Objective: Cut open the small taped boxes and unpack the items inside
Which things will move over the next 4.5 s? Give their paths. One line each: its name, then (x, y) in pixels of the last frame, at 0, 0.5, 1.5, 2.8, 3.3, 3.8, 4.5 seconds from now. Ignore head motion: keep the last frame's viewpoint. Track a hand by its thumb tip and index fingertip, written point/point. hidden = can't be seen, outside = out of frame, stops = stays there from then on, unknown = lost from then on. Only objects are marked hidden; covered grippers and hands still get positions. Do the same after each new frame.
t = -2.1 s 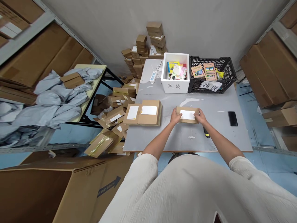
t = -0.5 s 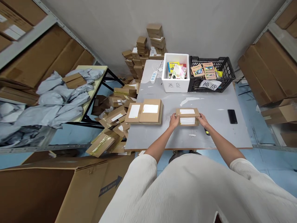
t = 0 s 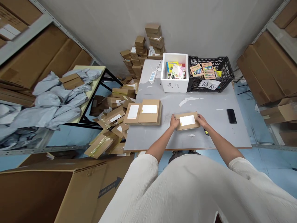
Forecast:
small taped cardboard box: (187, 121) (188, 114) (190, 110) (184, 114) (185, 115) (189, 117) (191, 118)
yellow and black utility knife: (206, 131) (206, 131) (206, 131) (206, 131) (208, 124) (215, 120) (186, 118)
left hand: (180, 120)/(175, 113) (178, 116)/(175, 111) (188, 110)/(188, 105) (174, 117)/(173, 111) (175, 118)/(173, 112) (180, 120)/(178, 114) (183, 126)/(188, 120)
right hand: (196, 118)/(196, 114) (197, 114)/(199, 111) (196, 112)/(193, 108) (193, 119)/(194, 114) (204, 125)/(205, 123) (207, 122)/(209, 120) (196, 118)/(194, 118)

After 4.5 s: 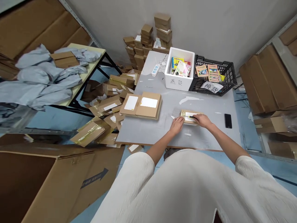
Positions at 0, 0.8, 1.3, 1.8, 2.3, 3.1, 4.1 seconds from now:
yellow and black utility knife: (195, 116) (192, 115) (211, 117) (229, 120) (241, 119) (237, 121) (236, 128)
left hand: (181, 124)/(186, 120) (184, 122)/(186, 119) (185, 122)/(186, 117) (185, 122)/(185, 118) (192, 123)/(194, 119) (184, 124)/(188, 118) (184, 124)/(188, 119)
right hand: (194, 119)/(192, 118) (196, 118)/(194, 118) (204, 119)/(202, 119) (212, 121)/(210, 121) (211, 121)/(208, 120) (204, 120)/(201, 119) (204, 127)/(204, 129)

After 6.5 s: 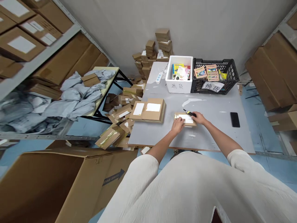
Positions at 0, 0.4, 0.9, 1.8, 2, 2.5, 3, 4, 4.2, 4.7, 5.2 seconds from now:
yellow and black utility knife: (190, 113) (194, 120) (202, 116) (203, 120) (202, 120) (205, 126) (206, 126) (202, 124) (201, 124) (209, 120) (198, 124)
left hand: (184, 125)/(185, 121) (184, 118)/(183, 115) (188, 127)/(195, 118) (188, 127)/(193, 120) (187, 127)/(193, 121) (187, 126)/(192, 121) (188, 127)/(192, 120) (190, 118)/(192, 114) (190, 118)/(192, 114) (189, 121)/(190, 115) (180, 125)/(177, 116)
right hand: (192, 116)/(191, 114) (194, 122)/(194, 120) (199, 116)/(200, 116) (205, 122)/(204, 122) (202, 121)/(201, 121) (203, 126)/(204, 127) (203, 126)/(205, 128) (203, 127)/(201, 123) (201, 126)/(200, 122) (208, 123)/(209, 121) (197, 123)/(197, 122)

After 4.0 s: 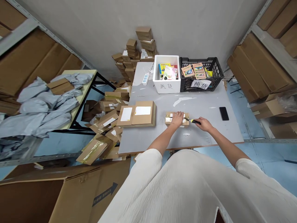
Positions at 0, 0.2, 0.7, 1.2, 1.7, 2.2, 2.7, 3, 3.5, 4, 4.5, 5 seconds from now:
small taped cardboard box: (177, 118) (177, 119) (177, 120) (178, 119) (184, 121) (184, 118) (184, 117) (184, 116) (182, 116) (181, 116) (183, 116) (185, 116)
yellow and black utility knife: (195, 121) (194, 121) (201, 117) (191, 122) (197, 119) (197, 120) (199, 114) (192, 112) (183, 114) (182, 114) (187, 112) (199, 113)
left hand: (183, 117)/(184, 113) (183, 117)/(184, 113) (182, 120)/(182, 114) (173, 126)/(169, 117) (177, 121)/(171, 114) (176, 124)/(171, 116) (174, 120)/(173, 115) (173, 121)/(175, 117) (174, 124)/(177, 119) (174, 124)/(178, 118) stops
right hand: (196, 124)/(193, 120) (194, 123)/(192, 120) (201, 120)/(201, 118) (190, 121)/(190, 120) (195, 118)/(196, 119) (195, 119)/(196, 120) (198, 113)/(198, 114) (193, 114)/(192, 113) (184, 116)/(183, 115) (182, 115)/(182, 115) (189, 115)/(189, 115) (200, 115)/(199, 116)

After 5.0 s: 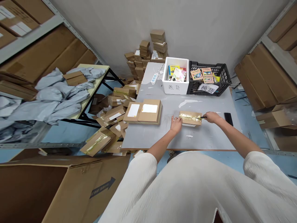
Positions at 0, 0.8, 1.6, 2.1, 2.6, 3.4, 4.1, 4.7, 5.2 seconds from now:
yellow and black utility knife: (204, 116) (208, 118) (201, 118) (205, 121) (206, 127) (204, 122) (203, 121) (206, 116) (192, 114)
left hand: (181, 124)/(183, 119) (189, 124)/(191, 119) (185, 126)/(188, 120) (186, 125)/(188, 119) (186, 124)/(188, 118) (189, 117)/(190, 113) (189, 117)/(190, 112) (189, 120)/(190, 113) (185, 126)/(186, 119)
right hand: (205, 118)/(203, 119) (210, 120)/(208, 120) (202, 120)/(201, 121) (205, 124)/(206, 125) (203, 126)/(204, 128) (205, 125)/(202, 121) (204, 124)/(201, 120) (207, 120)/(206, 116) (193, 118)/(192, 115)

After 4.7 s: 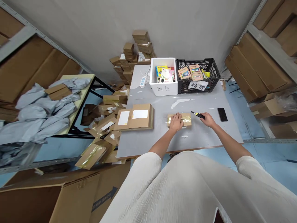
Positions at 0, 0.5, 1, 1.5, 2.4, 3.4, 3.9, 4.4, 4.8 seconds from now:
yellow and black utility knife: (199, 115) (184, 114) (189, 118) (190, 117) (191, 118) (193, 121) (193, 121) stops
left hand: (182, 121)/(182, 114) (178, 127)/(178, 120) (178, 120)/(175, 115) (177, 129)/(182, 117) (178, 126)/(182, 121) (179, 126)/(182, 120) (178, 120)/(180, 114) stops
right hand: (200, 118)/(199, 114) (186, 118)/(185, 115) (187, 121)/(188, 120) (188, 116)/(190, 116) (193, 120)/(193, 120) (190, 121)/(193, 122) (193, 123)/(191, 121) stops

